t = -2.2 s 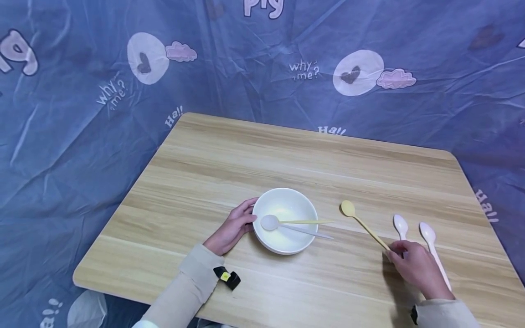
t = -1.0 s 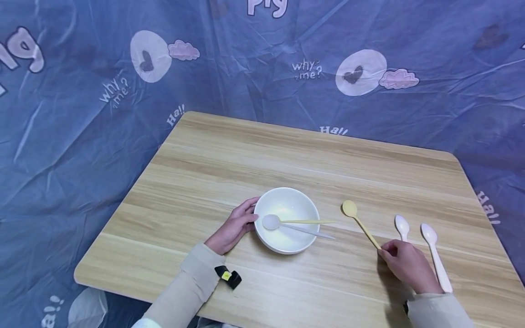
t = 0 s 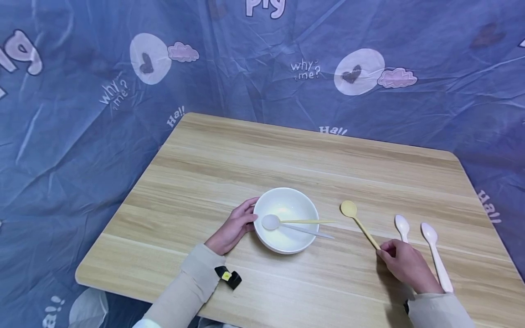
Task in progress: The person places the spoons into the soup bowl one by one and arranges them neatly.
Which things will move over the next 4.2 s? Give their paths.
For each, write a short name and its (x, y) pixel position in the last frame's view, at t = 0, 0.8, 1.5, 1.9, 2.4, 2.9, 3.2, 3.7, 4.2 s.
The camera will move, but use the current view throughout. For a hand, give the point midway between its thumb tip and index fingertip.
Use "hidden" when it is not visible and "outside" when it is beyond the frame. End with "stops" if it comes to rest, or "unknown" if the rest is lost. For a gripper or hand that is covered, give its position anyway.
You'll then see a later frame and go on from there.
long yellow spoon: (364, 229) (360, 223) (363, 221) (363, 221) (367, 222) (367, 217) (367, 215) (362, 215) (355, 213)
right hand: (388, 255) (388, 241) (391, 232) (395, 229) (399, 226) (400, 221) (401, 220) (397, 220) (389, 220)

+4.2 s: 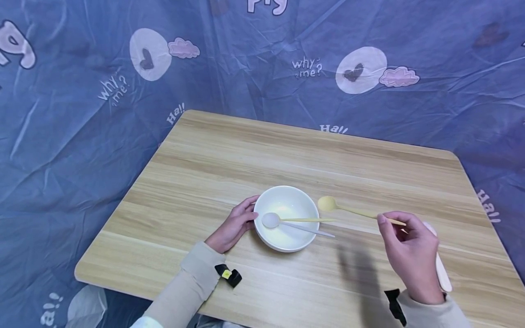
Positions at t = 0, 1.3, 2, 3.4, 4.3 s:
long yellow spoon: (356, 212) (312, 220) (302, 220) (295, 225) (294, 224)
right hand: (390, 220) (340, 225) (328, 226) (323, 234) (327, 232)

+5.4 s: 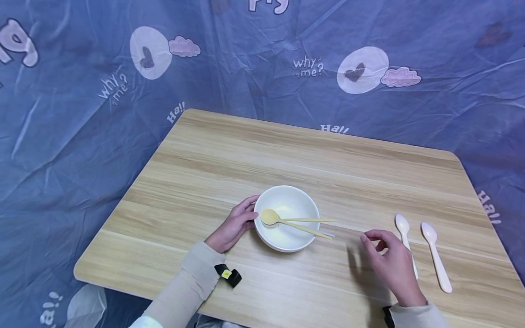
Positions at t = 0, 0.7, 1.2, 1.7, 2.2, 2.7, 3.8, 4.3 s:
pale pink plastic spoon: (406, 243) (406, 243) (406, 243) (406, 243) (406, 243) (402, 248) (399, 245) (396, 248)
right hand: (372, 239) (396, 249) (411, 256) (415, 262) (417, 265) (416, 268) stops

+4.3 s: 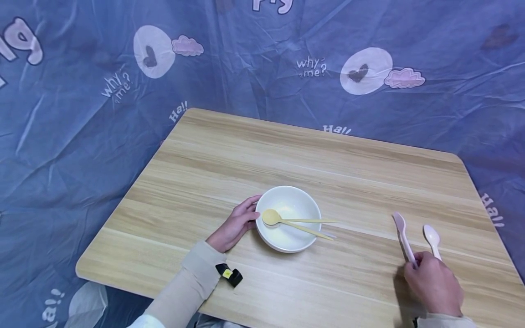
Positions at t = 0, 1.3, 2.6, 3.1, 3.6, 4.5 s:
pale pink plastic spoon: (406, 243) (407, 237) (402, 234) (392, 227) (382, 224) (368, 223)
right hand: (421, 264) (427, 251) (428, 244) (418, 236) (408, 232) (394, 231)

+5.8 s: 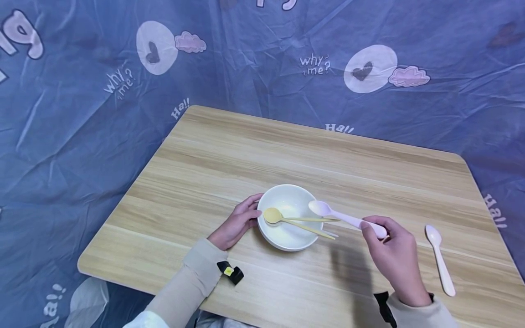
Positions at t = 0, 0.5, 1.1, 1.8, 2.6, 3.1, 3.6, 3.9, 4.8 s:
pale pink plastic spoon: (347, 219) (331, 220) (314, 222) (304, 220) (292, 227) stops
right hand: (371, 224) (353, 226) (336, 225) (325, 225) (322, 225) (354, 227) (369, 231) (374, 233) (391, 240)

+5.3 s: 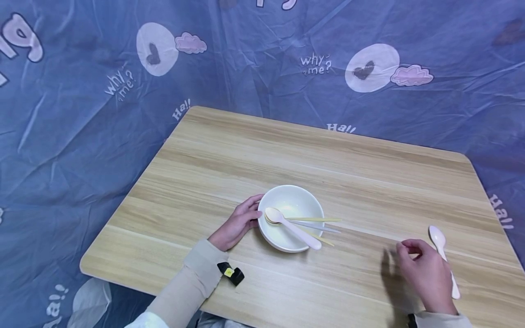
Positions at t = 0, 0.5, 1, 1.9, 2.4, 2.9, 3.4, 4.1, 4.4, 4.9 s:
right hand: (409, 248) (428, 256) (443, 263) (457, 277) (460, 285) (461, 289) (459, 288) (459, 288) (460, 288) (458, 278)

